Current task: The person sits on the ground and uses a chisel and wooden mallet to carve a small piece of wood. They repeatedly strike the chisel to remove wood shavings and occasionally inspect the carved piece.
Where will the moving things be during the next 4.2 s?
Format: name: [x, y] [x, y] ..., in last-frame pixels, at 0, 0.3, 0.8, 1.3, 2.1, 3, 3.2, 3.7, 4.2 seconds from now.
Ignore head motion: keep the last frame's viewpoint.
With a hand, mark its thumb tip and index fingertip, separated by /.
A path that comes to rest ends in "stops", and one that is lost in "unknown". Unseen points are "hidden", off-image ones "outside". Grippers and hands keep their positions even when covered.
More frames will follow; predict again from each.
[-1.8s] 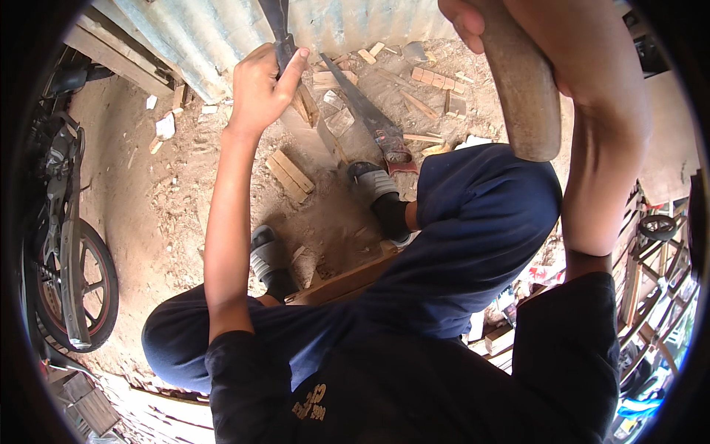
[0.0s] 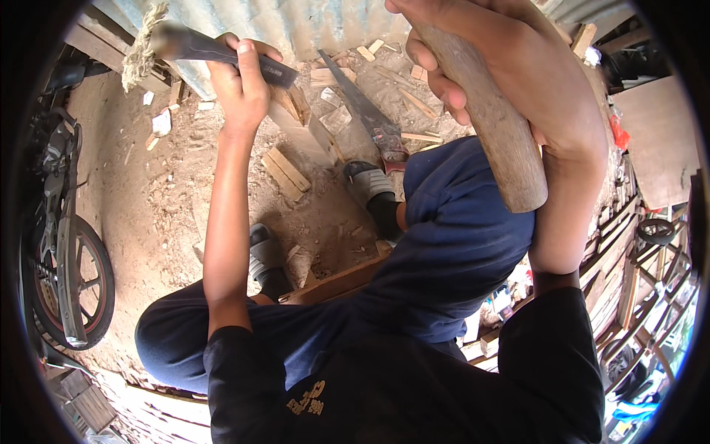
metal chisel with frayed wooden handle: [222, 53] [242, 45] [280, 32] [280, 32] [288, 23] [293, 36] [300, 38] [305, 36] [289, 45]
hatchet with wooden handle: [460, 67] [463, 58] [541, 18] outside outside [437, 15] [488, 6] [467, 13] [406, 33]
left hand: [249, 41]/[247, 43] [269, 39]/[262, 39] [302, 36]/[303, 25] [300, 36]/[288, 31] [307, 30]/[286, 27] [311, 39]/[287, 42] [313, 45]/[291, 45] [325, 42]/[294, 43] [313, 46]/[282, 52]
right hand: outside/[400, 33] outside/[393, 19] unknown

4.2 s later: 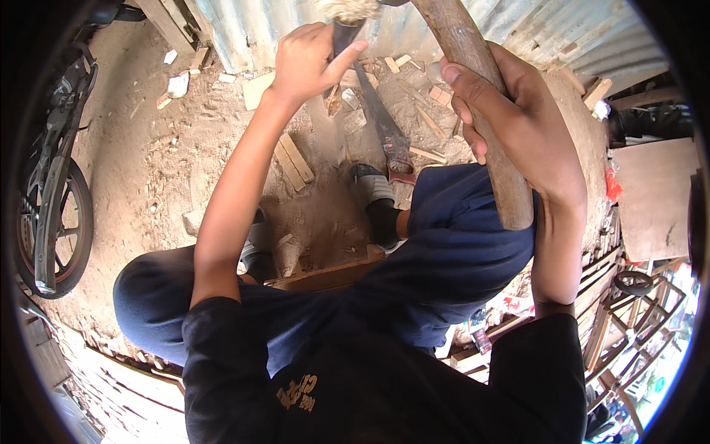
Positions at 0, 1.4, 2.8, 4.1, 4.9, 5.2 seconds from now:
metal chisel with frayed wooden handle: [344, 40] [281, 37] [231, 22] [289, 4] outside outside
hatchet with wooden handle: [472, 61] [468, 87] [417, 96] [427, 96] [506, 60] hidden
notched wooden beam: [328, 128] [336, 109] [331, 112] [344, 112] [334, 103] [334, 103]
left hand: [367, 47]/[334, 44] [244, 16]/[289, 23] [177, 22]/outside outside outside outside
right hand: [441, 69]/[441, 77] [439, 83]/[449, 98] [392, 107]/[405, 123] [396, 95]/[408, 115] [487, 39]/[472, 54] unknown

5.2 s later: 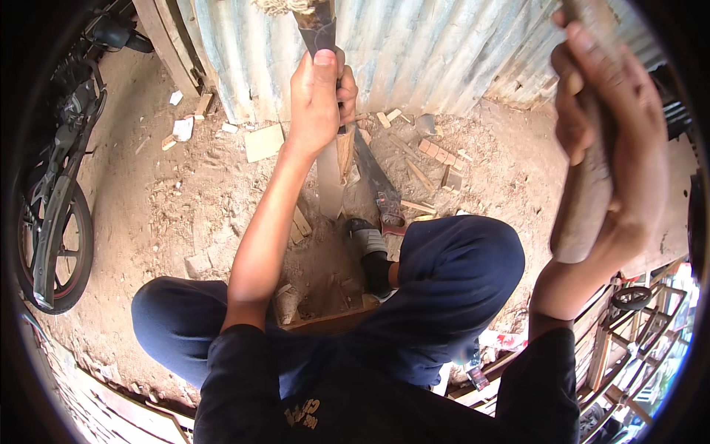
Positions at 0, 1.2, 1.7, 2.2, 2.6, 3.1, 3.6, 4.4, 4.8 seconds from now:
metal chisel with frayed wooden handle: [322, 44] [341, 52] [345, 60] [311, 66] [307, 62] [286, 70] [298, 71] [290, 69] [299, 74]
hatchet with wooden handle: [593, 89] [589, 120] [527, 117] [480, 130] [445, 142] [408, 149] [413, 152] [422, 157] [428, 155]
left hand: [319, 46]/[336, 74] [348, 62]/[353, 87] [350, 67]/[357, 84] [319, 68]/[336, 78] [305, 66]/[328, 80] [280, 72]/[305, 72] [297, 69]/[317, 78] [288, 69]/[317, 88] [310, 76]/[325, 88]
right hand: [565, 17]/[536, 17] [466, 34]/[492, 65] [501, 77]/[484, 86] [468, 112]/[458, 126] [422, 141]/[428, 153] [394, 161]/[405, 169] [395, 163]/[408, 173] [406, 165]/[417, 176] [414, 164]/[423, 174]

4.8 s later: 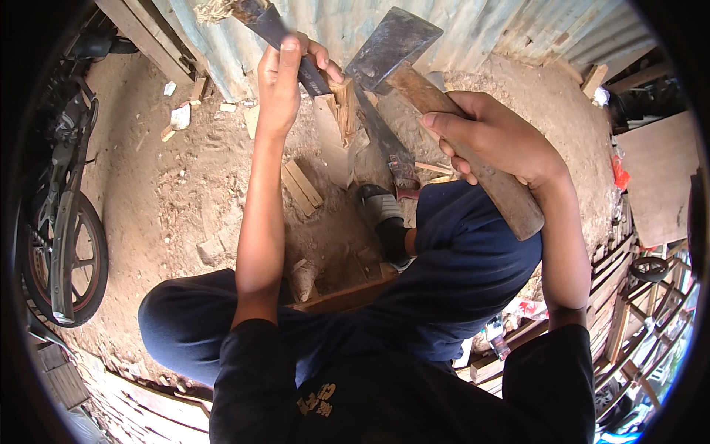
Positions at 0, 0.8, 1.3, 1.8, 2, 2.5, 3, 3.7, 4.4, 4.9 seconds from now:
metal chisel with frayed wooden handle: [280, 38] [340, 35] [334, 46] [344, 52] [329, 43] [301, 12] [318, 20] [341, 35] [328, 58] [262, 73]
hatchet with wooden handle: [438, 111] [578, 65] [508, 54] [548, 99] [614, 149] [540, 142] [406, 102] [514, 54] [532, 71] [501, 111]
left hand: [291, 38]/[312, 49] [358, 45]/[370, 63] [353, 55]/[363, 71] [357, 66]/[365, 78] [348, 53]/[356, 66] [321, 18]/[325, 43] [326, 35]/[332, 47] [357, 54]/[363, 53] [367, 65]/[362, 72] [288, 52]/[307, 52]
right hand: [423, 122]/[434, 133] outside/[503, 7] [467, 41]/[460, 38] [538, 73]/[508, 52] [636, 112]/[615, 76] [547, 51]/[543, 67] [391, 42]/[366, 73] [464, 0]/[462, 31] [488, 12]/[469, 33] [486, 94]/[482, 102]

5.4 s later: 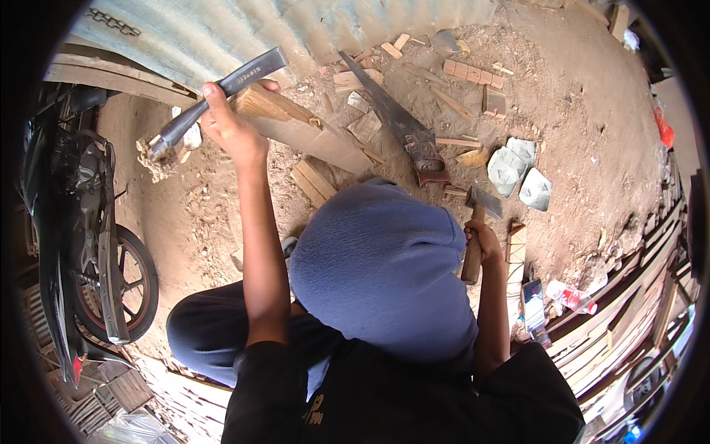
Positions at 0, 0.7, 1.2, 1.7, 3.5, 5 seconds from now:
metal chisel with frayed wooden handle: [209, 102] [218, 100] [253, 84] [230, 83] [238, 84] [270, 16]
notched wooden beam: [305, 131] [301, 156] [302, 168] [270, 170] [297, 199] [286, 175]
left hand: [204, 85]/[253, 70] [243, 80]/[276, 90] [278, 85]/[287, 82] [180, 120]/[268, 69] [263, 78]/[294, 85] [290, 54]/[302, 53]
right hand: [467, 222]/[465, 225] [260, 21]/outside [180, 109]/[215, 82] [88, 82]/[160, 69] unknown

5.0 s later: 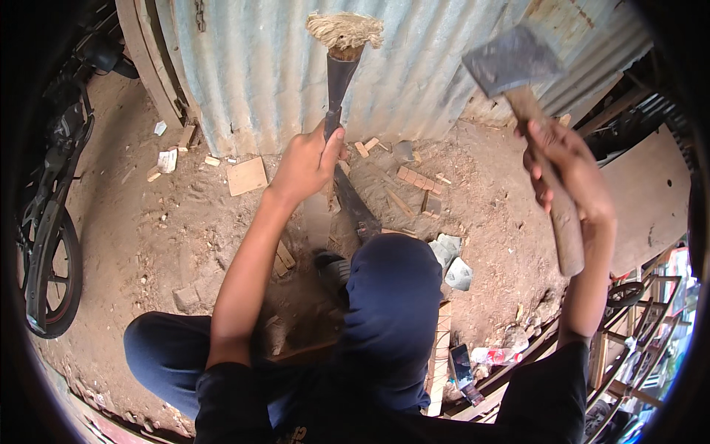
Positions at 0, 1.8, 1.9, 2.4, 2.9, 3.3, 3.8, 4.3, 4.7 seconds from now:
metal chisel with frayed wooden handle: [336, 98] [321, 102] [327, 111] [317, 105] [328, 112] [328, 115] [322, 123] [323, 140] [325, 142]
hatchet with wooden handle: [537, 133] hidden [530, 115] [567, 144] [559, 134] [532, 129] [566, 130] [573, 157] [517, 163]
notched wooden beam: [319, 211] [332, 217] [335, 220] [325, 217] [323, 214] [319, 216] stops
left hand: [340, 131]/[339, 133] [333, 131]/[333, 151] [337, 135]/[336, 155] [329, 131]/[330, 150] [337, 138]/[338, 152] [337, 140]/[338, 145] [363, 73]/[346, 88] [350, 68]/[350, 95] [366, 98]/[354, 114]

